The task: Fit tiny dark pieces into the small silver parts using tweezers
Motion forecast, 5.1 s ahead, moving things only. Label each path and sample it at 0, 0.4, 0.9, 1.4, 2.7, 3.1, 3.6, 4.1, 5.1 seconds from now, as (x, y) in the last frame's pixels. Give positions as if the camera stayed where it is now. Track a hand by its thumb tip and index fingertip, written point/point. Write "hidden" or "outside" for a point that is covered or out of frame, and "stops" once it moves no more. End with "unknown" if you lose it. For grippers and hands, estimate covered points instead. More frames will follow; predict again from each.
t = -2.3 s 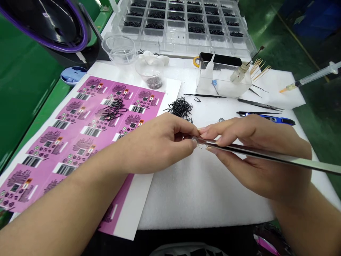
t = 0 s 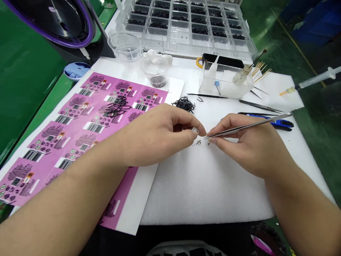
metal tweezers: (248, 126) (233, 126) (233, 125) (233, 125) (271, 126) (274, 127) (275, 126) (279, 142) (272, 136)
small silver part: (196, 131) (191, 117) (192, 119) (193, 121) (202, 130) (201, 131) (199, 133) (199, 131) (203, 127)
small silver part: (225, 118) (225, 118) (225, 118) (225, 118) (225, 118) (225, 118) (225, 118) (225, 118) (218, 118)
left hand: (195, 136)/(206, 142) (190, 122)/(201, 125) (190, 124)/(202, 127) (193, 126)/(203, 130) (207, 137)/(212, 131) (207, 137)/(212, 131) (198, 138)/(212, 137) (200, 134)/(209, 141) (212, 132)/(216, 126)
right hand: (213, 139)/(211, 137) (204, 134)/(200, 131) (203, 133)/(199, 130) (203, 135)/(200, 133) (218, 136)/(229, 130) (217, 136)/(227, 131) (214, 137)/(216, 130) (220, 138)/(223, 131) (224, 126)/(222, 117)

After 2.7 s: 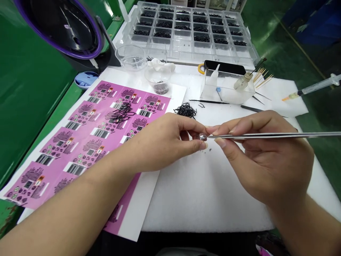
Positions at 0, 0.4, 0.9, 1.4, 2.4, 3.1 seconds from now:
metal tweezers: (272, 136) (275, 137) (276, 135) (279, 152) (273, 146) hidden
small silver part: (203, 137) (202, 137) (200, 140) (200, 138) (204, 134) (204, 123)
small silver part: hidden hidden (226, 126) (226, 126) (219, 126) (230, 119)
left hand: (208, 144)/(213, 138) (208, 144)/(213, 137) (200, 145)/(213, 144) (201, 141)/(210, 148) (213, 139)/(217, 133) (209, 127)/(217, 122)
right hand: (219, 144)/(229, 139) (218, 143)/(227, 140) (215, 145)/(217, 138) (221, 146)/(223, 139) (225, 134)/(223, 125) (231, 127)/(228, 123)

